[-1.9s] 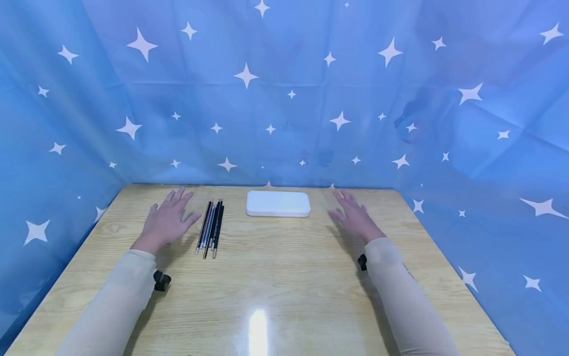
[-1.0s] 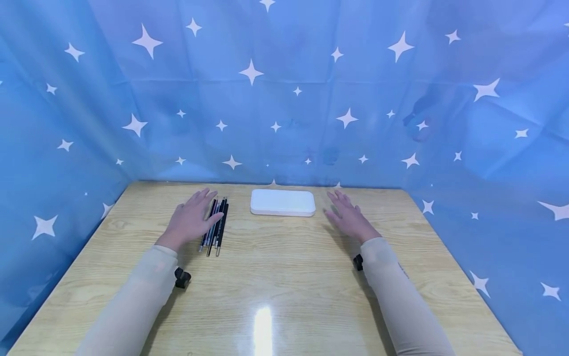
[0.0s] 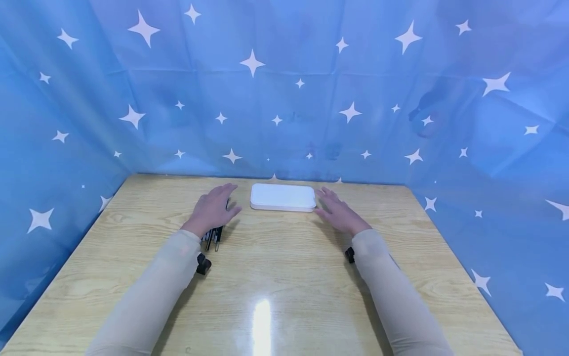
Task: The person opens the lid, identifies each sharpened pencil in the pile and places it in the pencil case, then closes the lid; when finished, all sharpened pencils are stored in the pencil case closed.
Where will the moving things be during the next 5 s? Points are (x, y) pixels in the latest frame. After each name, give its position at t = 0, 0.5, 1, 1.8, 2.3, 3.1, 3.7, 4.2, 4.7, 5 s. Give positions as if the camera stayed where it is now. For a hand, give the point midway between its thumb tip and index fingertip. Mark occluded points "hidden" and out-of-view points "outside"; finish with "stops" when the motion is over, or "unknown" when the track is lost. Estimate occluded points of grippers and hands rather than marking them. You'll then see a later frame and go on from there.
left hand: (245, 196) (253, 195) (262, 195) (263, 199) (262, 195) (266, 194) stops

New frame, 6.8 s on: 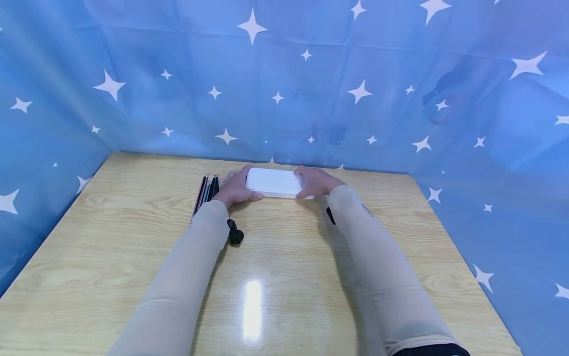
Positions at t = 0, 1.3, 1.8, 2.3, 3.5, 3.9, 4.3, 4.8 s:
right hand: (301, 185) (297, 181) (299, 184) (310, 180) (320, 147) (320, 144) (318, 146) (323, 168)

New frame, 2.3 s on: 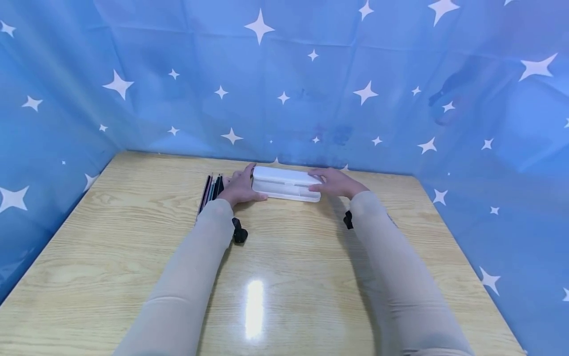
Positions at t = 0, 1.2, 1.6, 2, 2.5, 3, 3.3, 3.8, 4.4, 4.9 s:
left hand: (268, 179) (268, 181) (267, 179) (267, 180) (269, 180) (269, 181) (269, 180) (270, 181) (257, 173) (241, 170)
right hand: (315, 180) (325, 148) (325, 145) (324, 146) (328, 168) (315, 186) stops

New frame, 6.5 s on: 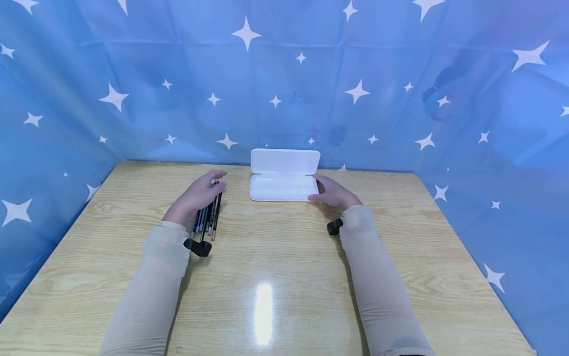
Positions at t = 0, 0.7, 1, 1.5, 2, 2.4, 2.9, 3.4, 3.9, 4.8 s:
black unsharpened pencil with eraser: (217, 214) (220, 213) (221, 212) (224, 211) (227, 211) (231, 213) (236, 214) stops
left hand: (233, 178) (240, 181) (231, 190) (231, 196) (234, 192) (238, 200) (238, 200) (234, 196) stops

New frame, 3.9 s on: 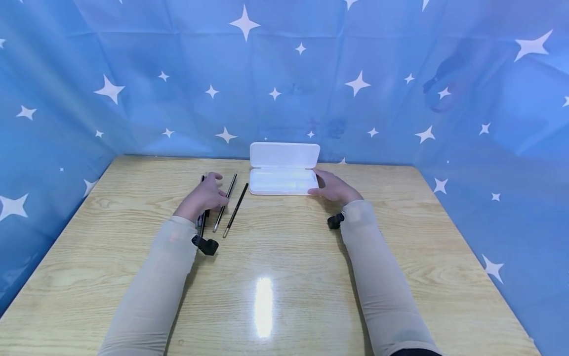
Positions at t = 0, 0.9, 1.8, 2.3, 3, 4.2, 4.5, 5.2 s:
dark sharpened pencil with eraser: (226, 202) (223, 196) (227, 182) (223, 168) (224, 161) (237, 155) (240, 153) (245, 151)
left hand: (231, 188) (233, 186) (234, 171) (231, 161) (231, 158) (245, 152) (248, 151) (252, 148)

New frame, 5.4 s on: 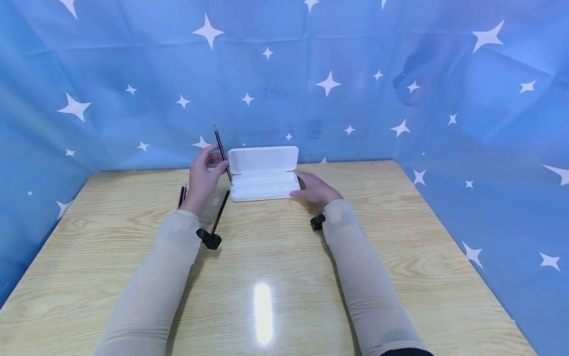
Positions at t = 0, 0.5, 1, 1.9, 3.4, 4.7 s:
dark sharpened pencil with eraser: (223, 155) (227, 158) (237, 162) (265, 174) hidden hidden
left hand: (230, 152) (234, 156) (244, 161) (268, 177) (258, 181) (205, 175)

